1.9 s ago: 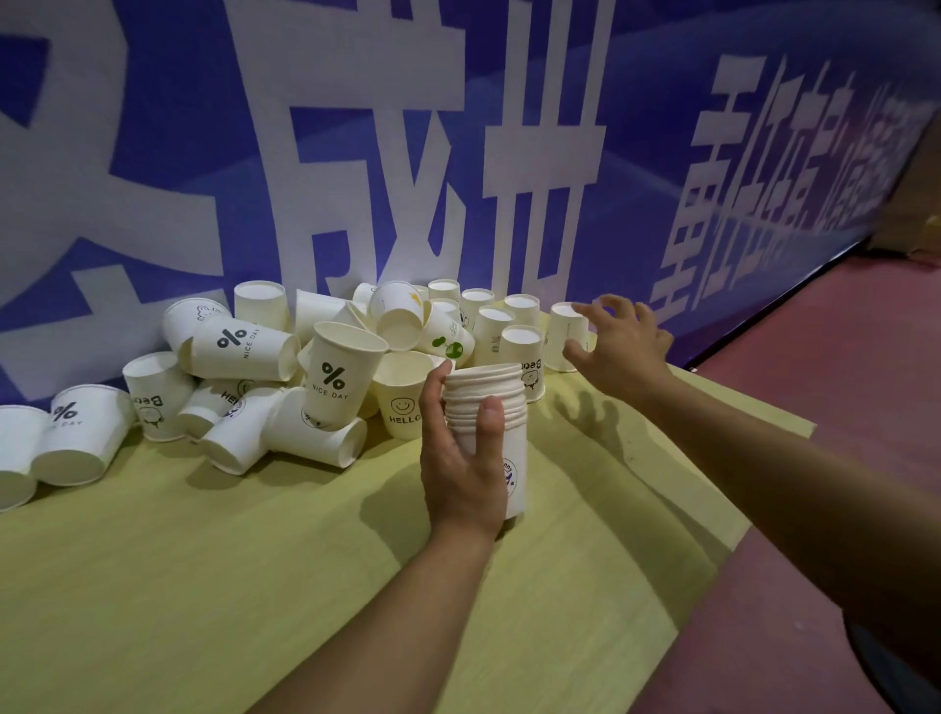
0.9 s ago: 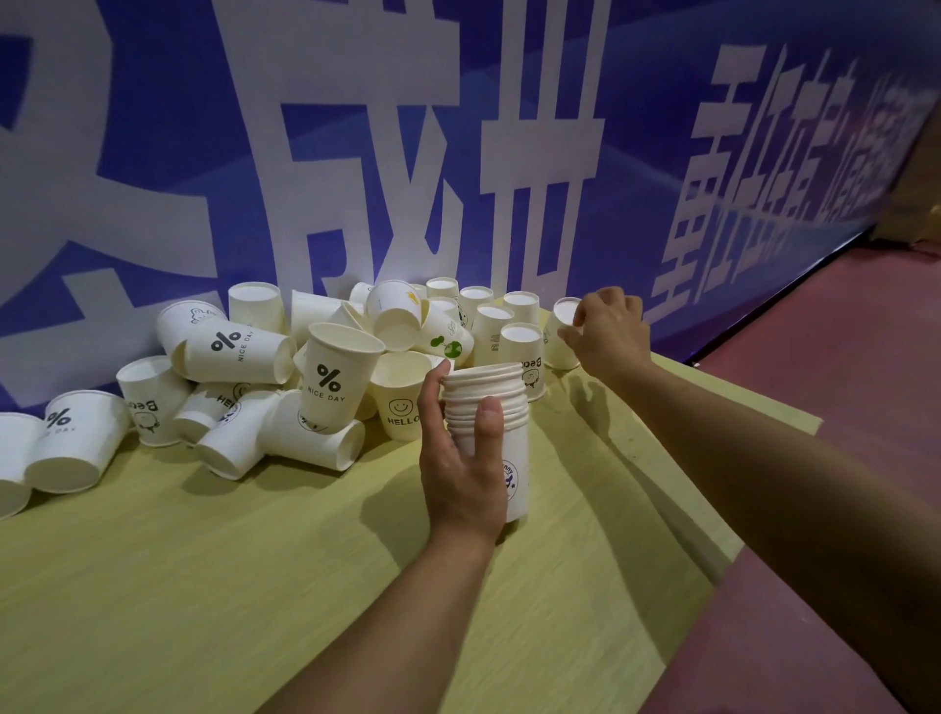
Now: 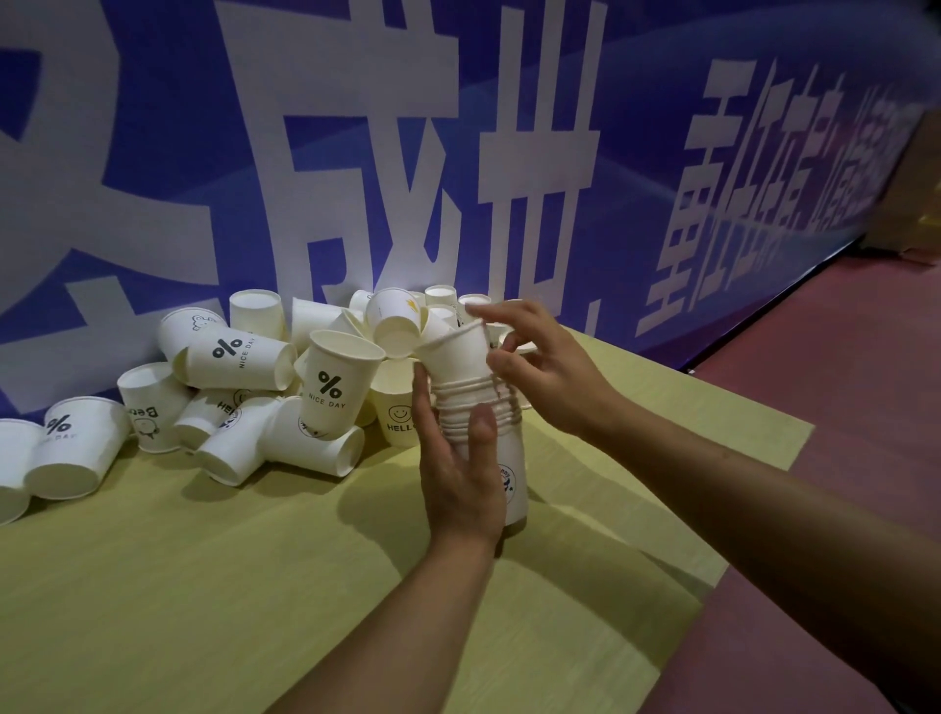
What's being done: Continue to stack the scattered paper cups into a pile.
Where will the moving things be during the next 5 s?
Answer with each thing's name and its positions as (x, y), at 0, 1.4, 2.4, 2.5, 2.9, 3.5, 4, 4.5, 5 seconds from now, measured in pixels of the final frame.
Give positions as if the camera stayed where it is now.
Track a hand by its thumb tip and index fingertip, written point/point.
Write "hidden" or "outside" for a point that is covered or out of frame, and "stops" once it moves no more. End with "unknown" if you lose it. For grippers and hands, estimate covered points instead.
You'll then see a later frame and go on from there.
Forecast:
stack of paper cups with whale logo: (487, 449) (490, 446) (481, 439) (480, 438) (488, 441) (482, 441) (468, 434) (469, 434) (488, 442)
paper cup with green and grey print: hidden hidden (491, 336) (493, 337) (484, 309) (449, 346) hidden hidden hidden
paper cup with green leaves: (446, 345) (446, 345) (446, 345) (446, 345) (446, 345) (446, 345) (446, 345) (449, 333) (512, 324)
left hand: (490, 406)/(428, 356) (487, 401)/(436, 359) (481, 403)/(431, 359) (482, 402)/(432, 357) (493, 403)/(444, 354) (480, 405)/(424, 357) (461, 406)/(403, 363) (461, 400)/(406, 362) (492, 408)/(435, 355)
right hand: (487, 348)/(468, 304) (464, 328)/(482, 261) (478, 349)/(491, 319) (483, 346)/(496, 329) (501, 296)/(522, 280) (484, 334)/(456, 306) (465, 346)/(465, 316) (439, 357)/(439, 307) (496, 319)/(498, 274)

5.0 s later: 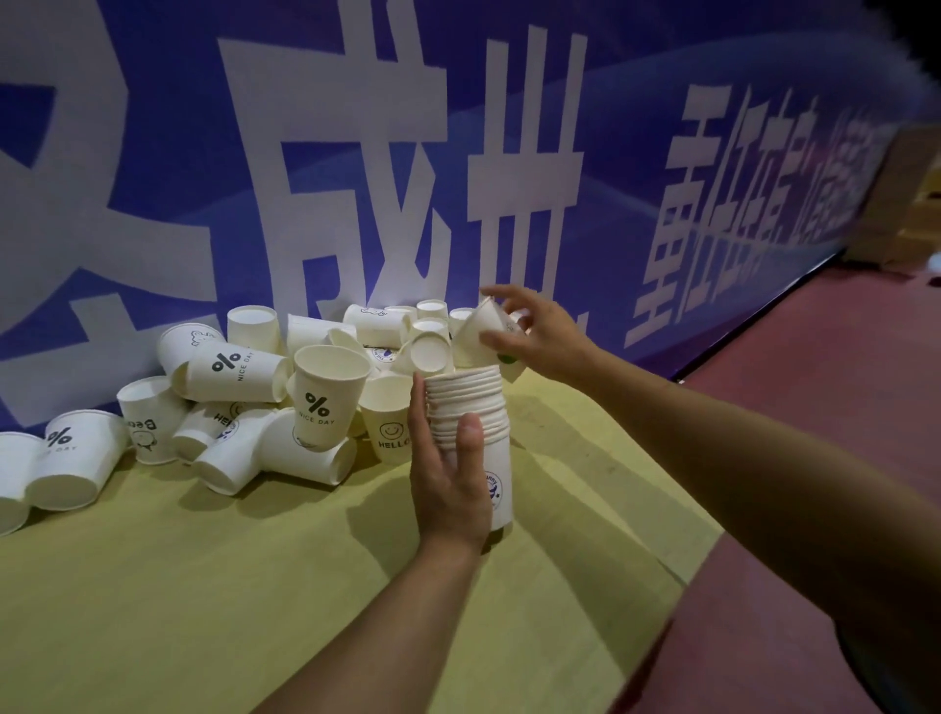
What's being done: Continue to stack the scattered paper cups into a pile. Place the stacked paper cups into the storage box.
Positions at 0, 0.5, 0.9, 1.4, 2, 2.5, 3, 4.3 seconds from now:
stack of paper cups with whale logo: (472, 448) (473, 454) (469, 478) (365, 577) (259, 625) (259, 653) outside outside
paper cup with green leaves: (487, 337) (450, 372) hidden hidden hidden hidden hidden hidden
HELLO smiley paper cup: (387, 418) (387, 418) (387, 418) (387, 418) (377, 426) (372, 380) hidden hidden
left hand: (476, 415)/(422, 366) (475, 420)/(417, 371) (480, 432)/(415, 373) (383, 525)/(307, 444) (284, 566)/(194, 472) (288, 594)/(217, 474) outside unknown
right hand: (482, 333)/(484, 290) (468, 357)/(467, 322) (484, 399)/(478, 368) (421, 427)/(420, 397) (374, 423)/(404, 372) (375, 351)/(411, 303) outside outside

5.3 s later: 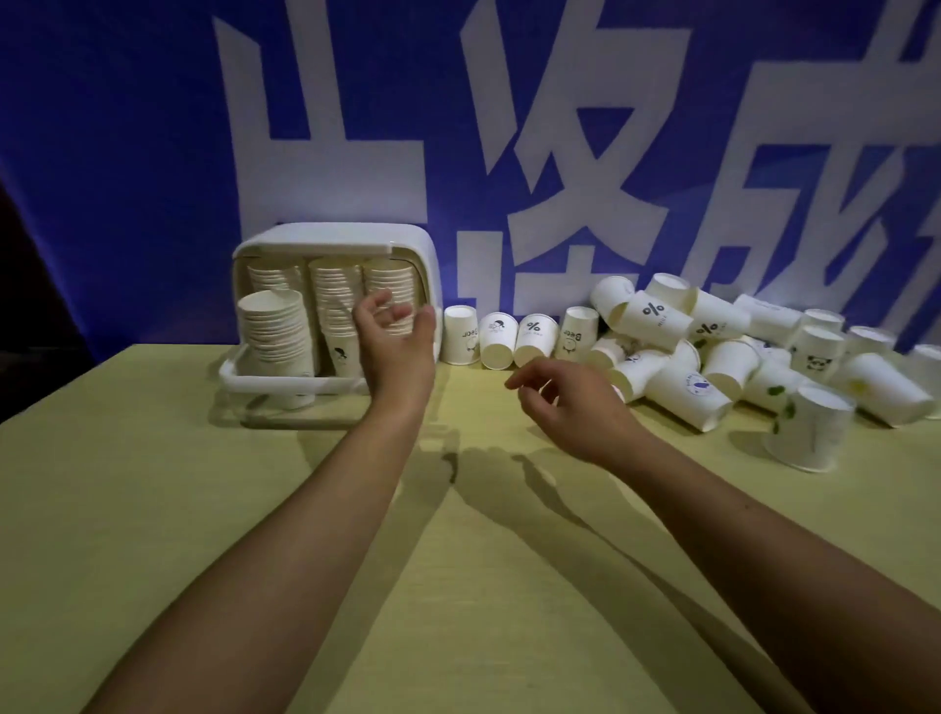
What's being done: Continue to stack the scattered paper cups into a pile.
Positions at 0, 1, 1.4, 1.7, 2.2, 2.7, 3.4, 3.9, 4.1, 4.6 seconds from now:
% NICE DAY paper cup, base of a stack: hidden (537, 440) (534, 443) (588, 431) (664, 390) (732, 396) (734, 411) (737, 415) (728, 403) (714, 388)
paper cup with blue whale logo: (687, 395) (687, 395) (687, 395) (686, 386) (716, 378) (763, 332) hidden hidden hidden hidden
paper cup with green leaves: (810, 427) (810, 427) (810, 427) (810, 427) (810, 427) (810, 427) (828, 379) (782, 344) (750, 348) hidden
left hand: (428, 305)/(391, 291) (530, 418)/(522, 390) (537, 419)/(524, 377) (594, 407)/(580, 372) (675, 358)/(658, 337) (745, 361)/(709, 311) (745, 382)/(737, 371) (756, 384)/(741, 342) (741, 371)/(709, 323) (716, 358)/(707, 339)
right hand: (522, 388)/(503, 384) (544, 418)/(549, 396) (626, 396)/(619, 377) (671, 391)/(685, 364) (680, 383)/(711, 350) (765, 335)/(785, 305) (821, 354)/(852, 344) (770, 359)/(828, 315) (774, 359)/(771, 330) (760, 397)/(783, 359)

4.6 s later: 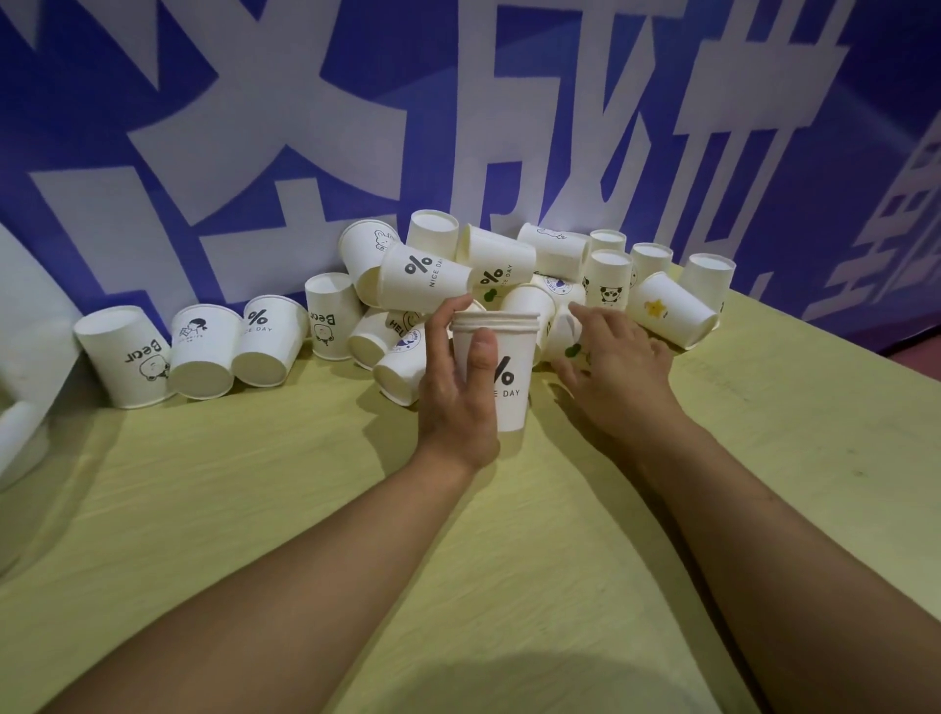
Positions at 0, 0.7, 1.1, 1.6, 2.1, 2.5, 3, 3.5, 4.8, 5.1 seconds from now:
% NICE DAY paper cup, base of a stack: (496, 372) (512, 381) (536, 399) (487, 370) (320, 413) (331, 404) (330, 406) (380, 424) (328, 407) (327, 406)
paper cup with green leaves: (568, 340) (592, 326) (577, 298) (485, 303) hidden hidden hidden hidden hidden hidden
% NICE DAY paper cup: (423, 280) (423, 280) (423, 280) (423, 280) (423, 280) (415, 285) (407, 280) (472, 289) hidden hidden
paper cup with blue whale logo: (404, 367) (404, 367) (404, 367) (404, 367) (404, 367) (404, 367) (404, 367) hidden (423, 368) (424, 376)
left hand: (488, 330)/(476, 301) (510, 336)/(501, 303) (550, 359)/(534, 299) (482, 328)/(444, 272) (297, 374)/(280, 336) (310, 357)/(298, 326) (316, 360)/(302, 325) (381, 385)/(364, 323) (311, 360)/(282, 316) (311, 361)/(282, 318)
right hand: (558, 354)/(575, 300) (575, 339)/(607, 283) (571, 290)/(624, 229) (529, 319)/(523, 273) (421, 283)/(431, 231) (391, 313)/(412, 252) (386, 309)/(397, 236) (457, 267)/(512, 212) (422, 387)/(434, 347) (415, 387)/(418, 340)

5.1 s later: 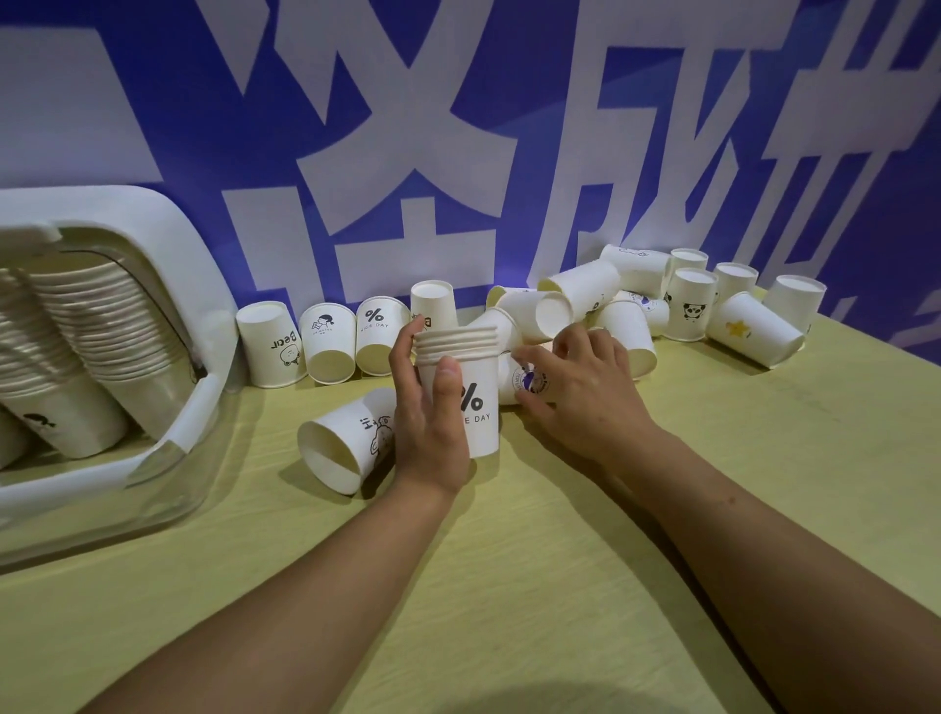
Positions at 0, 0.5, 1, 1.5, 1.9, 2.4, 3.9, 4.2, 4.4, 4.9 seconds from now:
% NICE DAY paper cup, base of a stack: (460, 393) (466, 395) (509, 419) (514, 419) (496, 404) (481, 399) (520, 421) (511, 421) (491, 404) (479, 396)
paper cup with blue whale logo: (526, 375) (570, 323) (578, 293) (535, 308) hidden hidden hidden hidden hidden hidden
paper cup with green leaves: hidden (583, 411) (583, 411) (583, 411) (583, 411) (585, 411) (557, 314) (528, 317) (502, 324) hidden
left hand: (452, 354)/(427, 316) (457, 359)/(435, 318) (510, 386)/(499, 333) (522, 388)/(499, 315) (498, 373)/(460, 302) (478, 366)/(455, 318) (531, 397)/(498, 313) (526, 389)/(481, 306) (497, 369)/(449, 302) (483, 367)/(439, 302)
right hand: (517, 385)/(519, 343) (545, 334)/(585, 275) (565, 315)/(629, 245) (544, 334)/(590, 265) (575, 319)/(543, 331) (557, 371)/(567, 377) (560, 310)/(619, 236) (537, 331)/(559, 265) (555, 323)/(540, 295) (557, 354)/(570, 306)

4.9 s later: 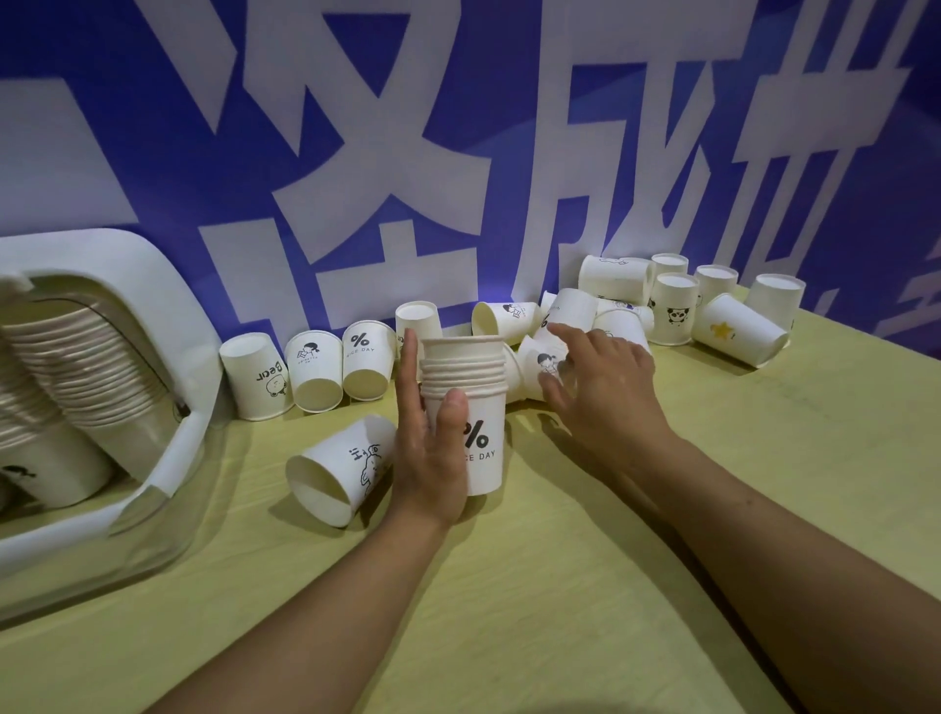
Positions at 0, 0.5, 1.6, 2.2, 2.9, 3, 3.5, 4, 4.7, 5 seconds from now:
% NICE DAY paper cup, base of a stack: (465, 418) (475, 431) (454, 417) (446, 414) (467, 422) (475, 425) (506, 450) (332, 595) (144, 566) (143, 573)
paper cup with cartoon head: (543, 364) (557, 393) hidden hidden hidden hidden hidden hidden hidden hidden
HELLO smiley paper cup: (512, 374) (512, 374) (512, 374) (526, 370) (562, 305) (563, 295) (571, 325) hidden hidden hidden
left hand: (466, 389)/(419, 326) (471, 402)/(442, 353) (451, 391)/(405, 332) (435, 388)/(393, 337) (467, 400)/(427, 332) (470, 402)/(434, 332) (513, 424)/(466, 333) (341, 541)/(244, 420) (115, 550)/(30, 459) (106, 556)/(66, 467)
right hand: (543, 368)/(553, 319) (541, 376)/(553, 332) (515, 374)/(507, 316) (519, 398)/(543, 344) (539, 340)/(602, 264) (537, 337)/(596, 275) (550, 313)/(570, 296) (350, 413)/(361, 319) (345, 465)/(303, 421) (308, 491)/(290, 423)

